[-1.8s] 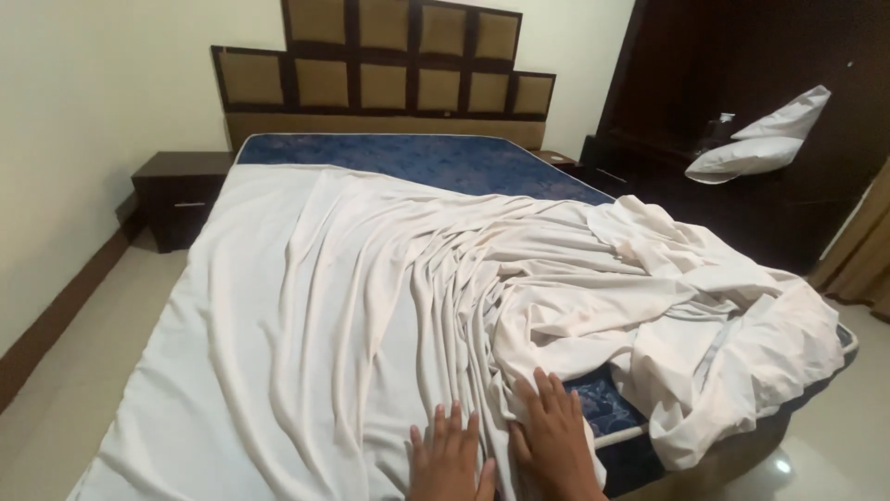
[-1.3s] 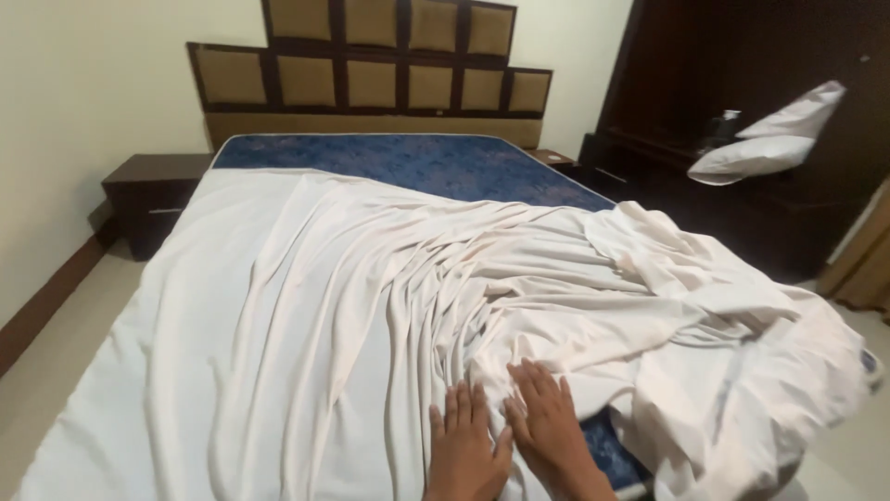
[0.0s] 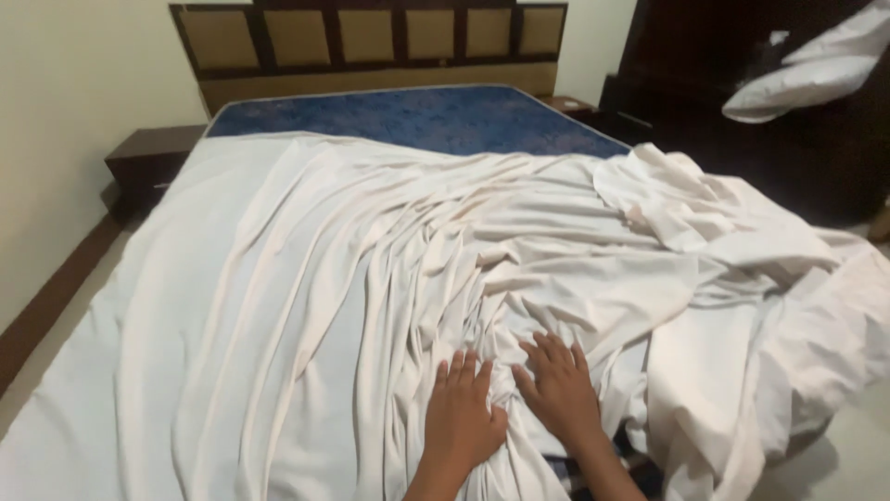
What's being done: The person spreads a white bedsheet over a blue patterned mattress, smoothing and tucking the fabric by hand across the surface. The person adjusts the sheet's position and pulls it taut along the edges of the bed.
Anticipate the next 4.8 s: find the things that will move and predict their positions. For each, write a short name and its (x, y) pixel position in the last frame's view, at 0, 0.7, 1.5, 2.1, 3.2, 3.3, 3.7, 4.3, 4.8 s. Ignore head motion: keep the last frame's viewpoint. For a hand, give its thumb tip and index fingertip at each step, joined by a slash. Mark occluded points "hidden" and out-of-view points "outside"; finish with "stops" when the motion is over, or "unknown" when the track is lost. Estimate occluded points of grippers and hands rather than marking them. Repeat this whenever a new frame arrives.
left hand: (495, 406)/(485, 362) (501, 414)/(491, 371) (522, 383)/(498, 339) (525, 400)/(499, 356) (522, 401)/(500, 358) (522, 400)/(501, 357) (522, 403)/(500, 361) (531, 427)/(507, 375) (540, 413)/(522, 365)
right hand: (517, 372)/(526, 343) (530, 385)/(538, 359) (524, 356)/(525, 325) (526, 370)/(526, 342) (527, 373)/(524, 338) (527, 372)/(524, 338) (529, 379)/(528, 347) (538, 397)/(536, 364) (540, 379)/(538, 352)

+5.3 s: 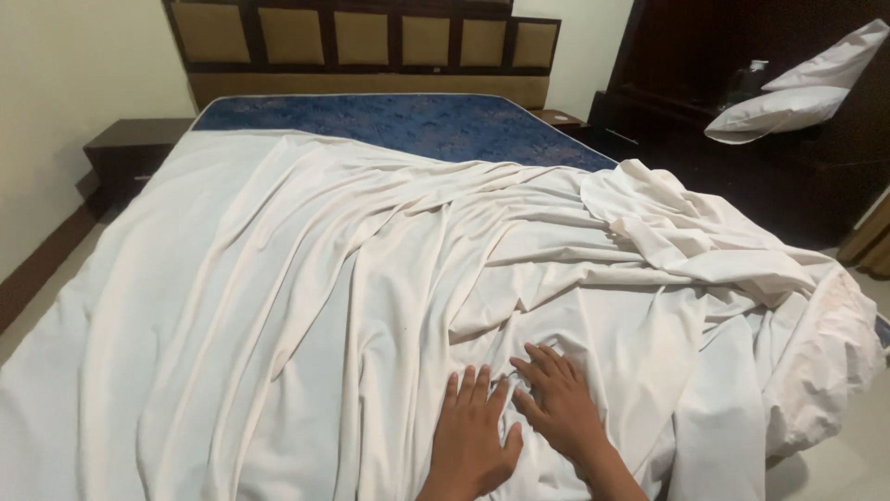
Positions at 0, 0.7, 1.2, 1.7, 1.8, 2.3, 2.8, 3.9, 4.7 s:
left hand: (519, 427)/(503, 379) (526, 412)/(503, 380) (506, 402)/(490, 361) (514, 423)/(495, 380) (520, 435)/(500, 386) (515, 409)/(499, 369) (509, 407)/(496, 367) (538, 423)/(512, 376) (547, 422)/(529, 378)
right hand: (517, 394)/(516, 360) (523, 392)/(516, 369) (520, 380)/(518, 349) (530, 402)/(526, 372) (534, 412)/(531, 379) (532, 385)/(532, 353) (526, 386)/(524, 356) (559, 388)/(559, 361) (549, 386)/(552, 351)

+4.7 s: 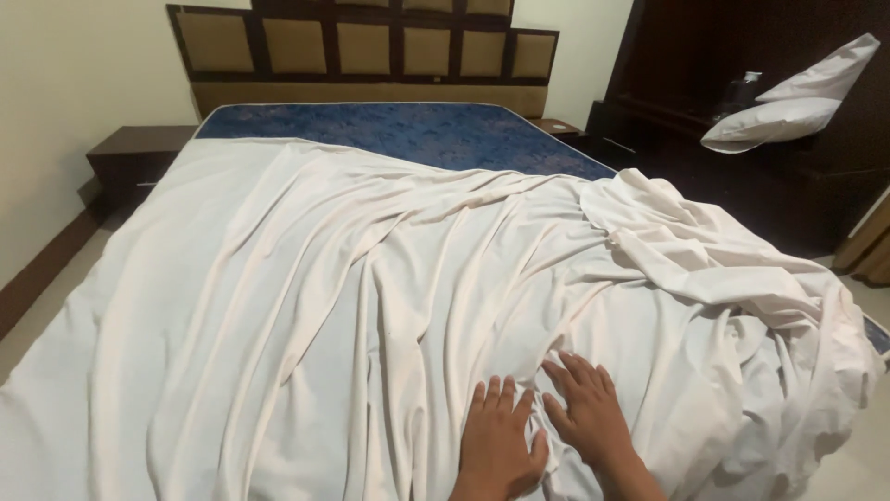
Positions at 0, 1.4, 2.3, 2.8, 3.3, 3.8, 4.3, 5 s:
left hand: (545, 436)/(527, 391) (556, 423)/(533, 374) (604, 457)/(581, 396) (548, 437)/(527, 387) (561, 442)/(543, 393) (585, 474)/(569, 416) (488, 431)/(468, 387) (515, 455)/(490, 405)
right hand: (547, 398)/(550, 363) (564, 390)/(562, 353) (619, 415)/(613, 379) (543, 407)/(536, 376) (562, 420)/(555, 385) (586, 439)/(580, 408) (503, 413)/(500, 383) (528, 441)/(523, 403)

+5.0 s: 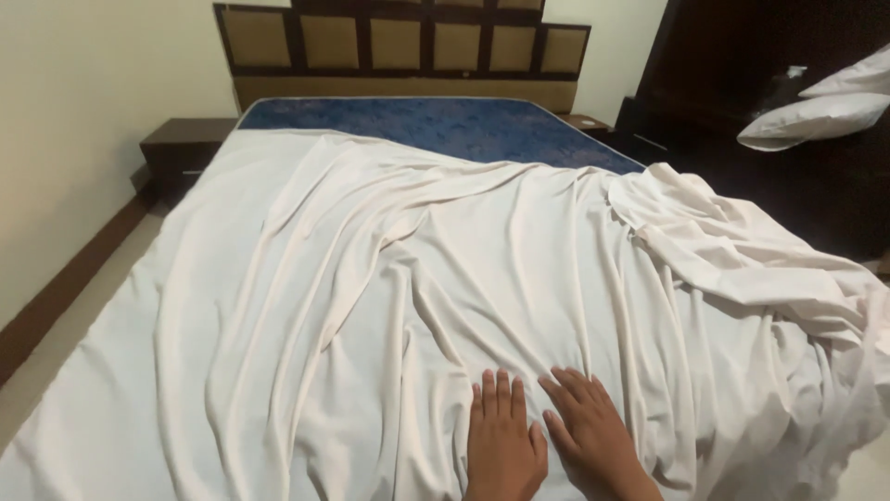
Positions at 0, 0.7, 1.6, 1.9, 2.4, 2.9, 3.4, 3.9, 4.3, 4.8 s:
white bedsheet: (459, 309) (458, 305) (464, 306) (459, 311) (464, 308) (463, 304) (461, 311) (442, 321) (442, 311) (441, 321)
left hand: (539, 429)/(516, 383) (470, 387)/(454, 352) (485, 413)/(460, 371) (496, 437)/(466, 389) (447, 385)/(425, 347) (452, 388)/(429, 348) (461, 431)/(437, 379) (417, 398)/(398, 356) (340, 401)/(324, 363) (333, 443)/(303, 393)
right hand: (552, 416)/(548, 381) (479, 382)/(479, 355) (499, 405)/(496, 372) (506, 409)/(501, 382) (492, 376)/(497, 346) (492, 380)/(499, 348) (526, 415)/(526, 372) (448, 398)/(452, 366) (408, 398)/(411, 365) (418, 433)/(419, 389)

